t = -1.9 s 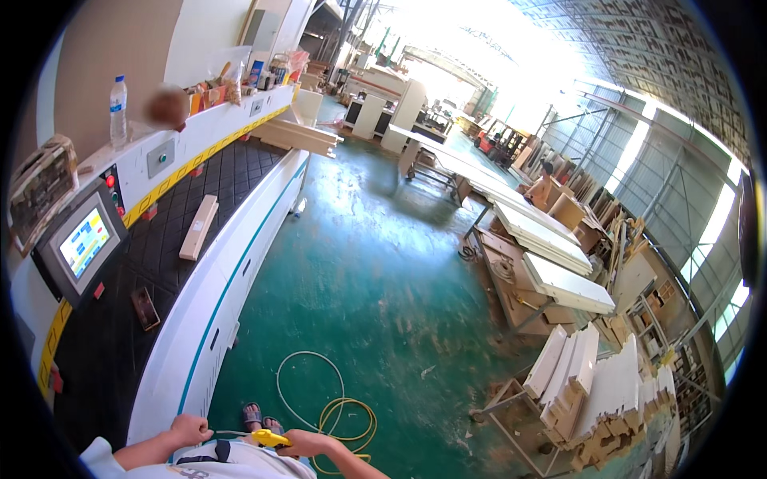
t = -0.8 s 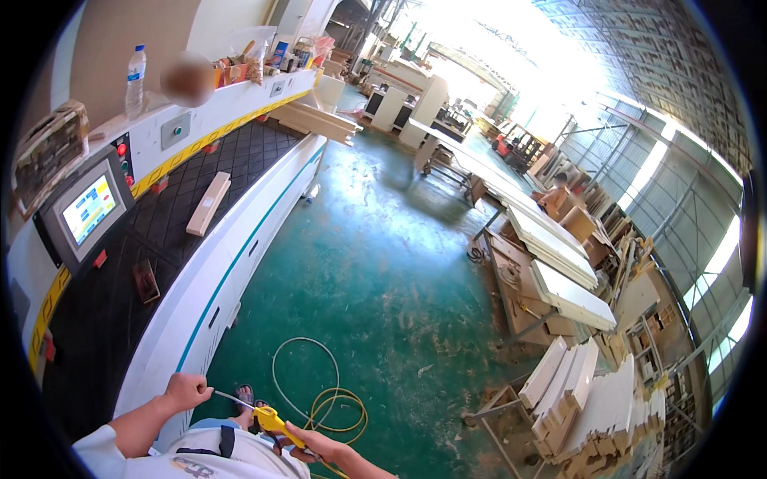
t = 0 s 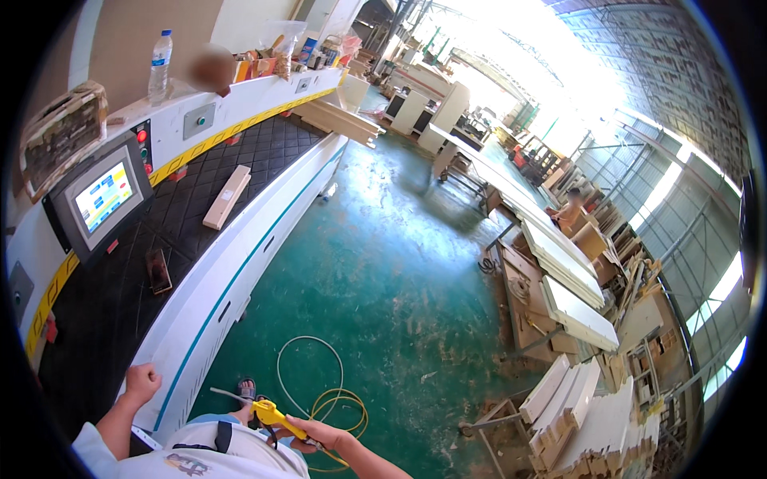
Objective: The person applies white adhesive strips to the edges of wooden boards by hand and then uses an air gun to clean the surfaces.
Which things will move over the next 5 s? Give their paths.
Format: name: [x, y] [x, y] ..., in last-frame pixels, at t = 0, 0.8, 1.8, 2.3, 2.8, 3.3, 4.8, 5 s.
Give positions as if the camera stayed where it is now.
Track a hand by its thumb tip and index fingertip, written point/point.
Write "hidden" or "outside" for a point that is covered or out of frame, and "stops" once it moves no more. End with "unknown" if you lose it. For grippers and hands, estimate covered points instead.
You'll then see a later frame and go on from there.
yellow air gun with hose: [267, 413] [244, 412] [241, 415] [248, 411] [248, 420] [237, 391] [117, 336] [114, 341]
left hand: [159, 375]/[153, 378] [183, 404]/[173, 401] [208, 415]/[196, 413] [163, 404]/[154, 402] [113, 392]/[116, 402] [118, 386]/[123, 392] [123, 416]/[98, 399] [123, 420]/[99, 404]
right hand: [287, 412]/[269, 425] [264, 406]/[255, 424] [258, 414]/[259, 429] [265, 409]/[264, 427] [263, 418]/[275, 436] [247, 397]/[247, 410] [120, 342]/[129, 337] [121, 361]/[126, 351]

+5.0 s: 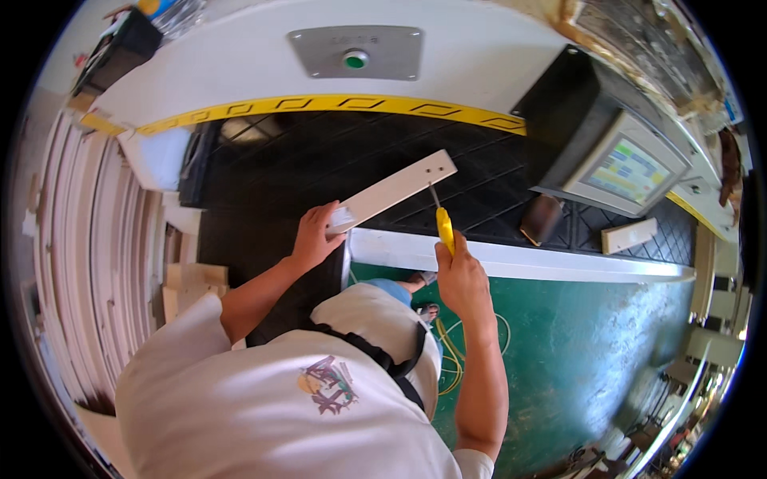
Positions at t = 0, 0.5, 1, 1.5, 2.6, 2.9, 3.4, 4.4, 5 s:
yellow air gun with hose: [443, 224] [368, 272] [378, 284] [385, 289] [563, 364] [579, 354] [564, 327] [344, 329] [376, 291]
short wooden board with drilled end holes: [386, 193] [379, 197] [386, 195] [393, 191] [620, 203] [618, 206] stops
short wooden board with white label: hidden hidden hidden hidden hidden hidden hidden [304, 289] [332, 269]
left hand: [342, 234]/[337, 202] [337, 238]/[325, 206] [340, 240]/[332, 205] [333, 233]/[330, 203] [596, 215]/[597, 190] [585, 213]/[586, 187] [210, 284]/[184, 282] [317, 291]/[288, 269] [325, 319]/[299, 300]
right hand: [429, 253]/[440, 240] [379, 286]/[385, 280] [390, 305]/[393, 294] [391, 306]/[389, 291] [549, 383]/[547, 360] [568, 374]/[562, 352] [563, 349]/[543, 340] [382, 318]/[382, 324] [402, 295]/[416, 290]

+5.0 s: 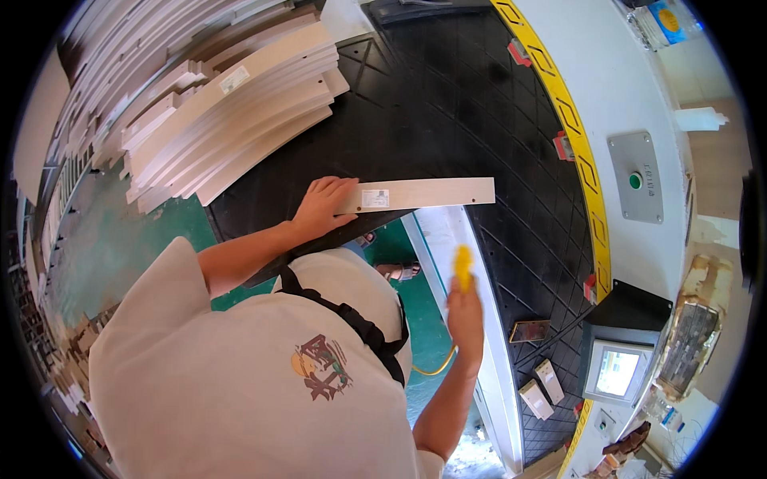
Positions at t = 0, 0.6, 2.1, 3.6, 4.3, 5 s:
yellow air gun with hose: [463, 263] [382, 272] [296, 225] [250, 217] stops
short wooden board with white label: [407, 195] [417, 196] [406, 183] [425, 187] stops
thin metal blade tool: hidden hidden [681, 212] [445, 275] [462, 250] [461, 253]
left hand: [353, 215]/[359, 181] [357, 215]/[359, 189] [373, 157]/[372, 147] [415, 199]/[441, 188] [423, 209]/[443, 188] [422, 210]/[443, 191]
right hand: [449, 279]/[448, 283] [388, 292]/[396, 277] [324, 243]/[317, 224] [487, 270]/[481, 264] [471, 250]/[470, 247] [469, 253]/[468, 253]

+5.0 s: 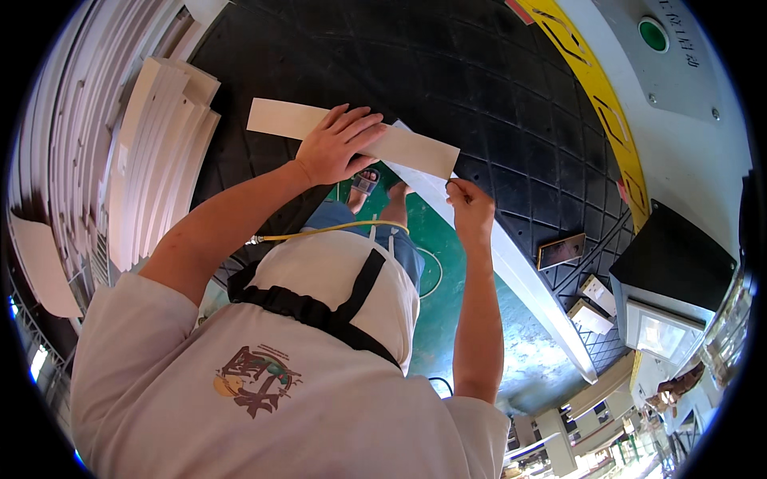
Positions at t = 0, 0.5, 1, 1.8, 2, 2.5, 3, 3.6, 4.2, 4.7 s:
short wooden board with white label: [356, 135] [354, 134] [352, 131] [355, 127] [356, 127] [343, 124] [443, 210] [480, 350] [479, 351] [478, 362]
thin metal blade tool: [452, 180] [455, 178] [467, 183] [579, 137] [622, 121] hidden hidden hidden hidden hidden
left hand: [371, 157]/[384, 127] [373, 158]/[386, 126] [382, 159]/[393, 129] [385, 155]/[390, 114] [372, 152]/[381, 115] [299, 139]/[289, 99] [358, 220]/[356, 178] [407, 297]/[412, 283] [399, 308]/[404, 291] [386, 337]/[405, 321]
right hand: [453, 184]/[452, 182] [453, 180]/[454, 184] [460, 182]/[458, 182] [558, 197]/[561, 194] [671, 239]/[681, 246] unknown

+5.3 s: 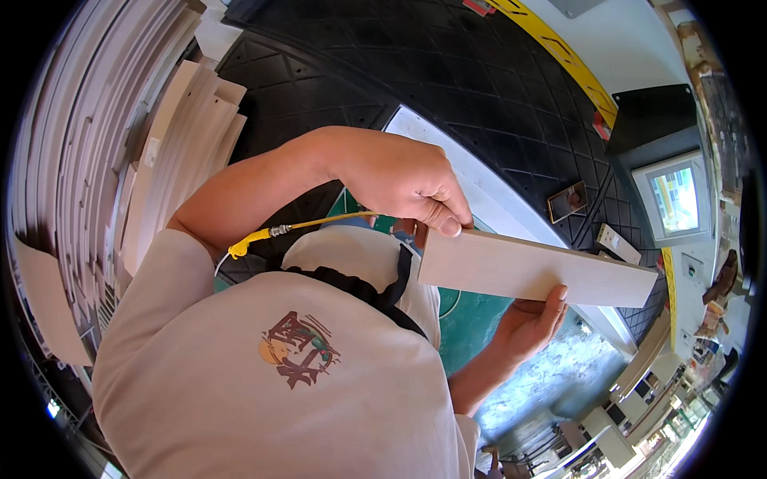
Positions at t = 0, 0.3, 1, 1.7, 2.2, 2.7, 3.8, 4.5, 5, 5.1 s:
yellow air gun with hose: [241, 247] [241, 247] [241, 247] [241, 247] [241, 247] [241, 247] hidden [347, 179] [385, 162] [385, 160]
short wooden board with white label: [537, 271] [536, 277] [541, 288] [556, 276] [556, 279] [554, 280] [577, 299] [605, 274] [616, 276] [616, 276]
left hand: [450, 235]/[455, 235] [457, 242]/[466, 241] [463, 251]/[474, 248] [433, 188]/[444, 188] [447, 255]/[453, 272] [458, 250]/[454, 270] [224, 214]/[224, 205] [365, 200]/[369, 184] [406, 220]/[422, 205] [399, 220]/[413, 209]
right hand: [563, 290]/[559, 273] [565, 298]/[563, 278] [567, 315]/[569, 288] [523, 276]/[539, 260] [554, 295]/[576, 273] [560, 296]/[571, 286] [576, 291]/[580, 299] [604, 258]/[611, 276] [508, 239]/[507, 199] [417, 246]/[405, 208]

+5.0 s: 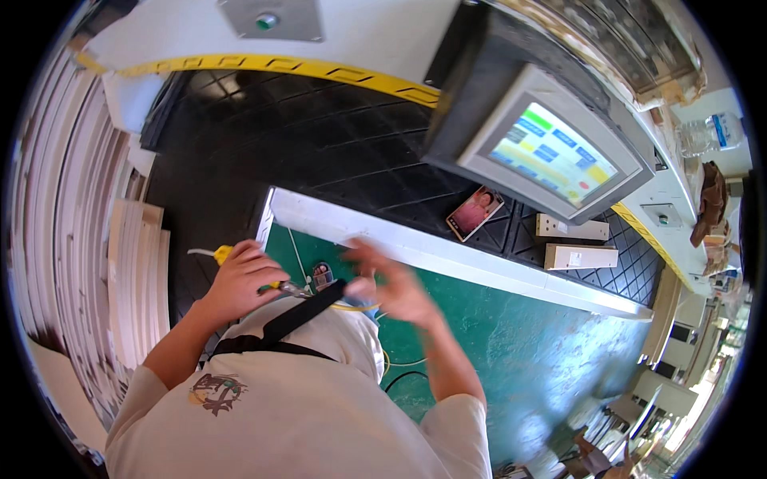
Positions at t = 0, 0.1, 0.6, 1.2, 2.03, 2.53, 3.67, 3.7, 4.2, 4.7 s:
yellow air gun with hose: [225, 255] [228, 252] [309, 246] [216, 294] [182, 315] [185, 337] [190, 254] [189, 280] [190, 337] [189, 294]
left hand: [277, 291]/[280, 277] [267, 294]/[267, 283] [132, 298]/[117, 283] [228, 265]/[209, 244] [213, 313]/[189, 296] [218, 307]/[191, 289] [227, 333]/[197, 316] [227, 334]/[197, 317] [206, 320]/[215, 317] [215, 297]/[202, 284]
right hand: [375, 283]/[374, 242] [286, 312]/[284, 279] [346, 269]/[348, 262] [273, 283]/[278, 309] [228, 308]/[240, 295] [228, 335]/[236, 312] [273, 240]/[292, 232] [266, 268]/[283, 258] [227, 344]/[237, 323] [259, 284]/[277, 267]

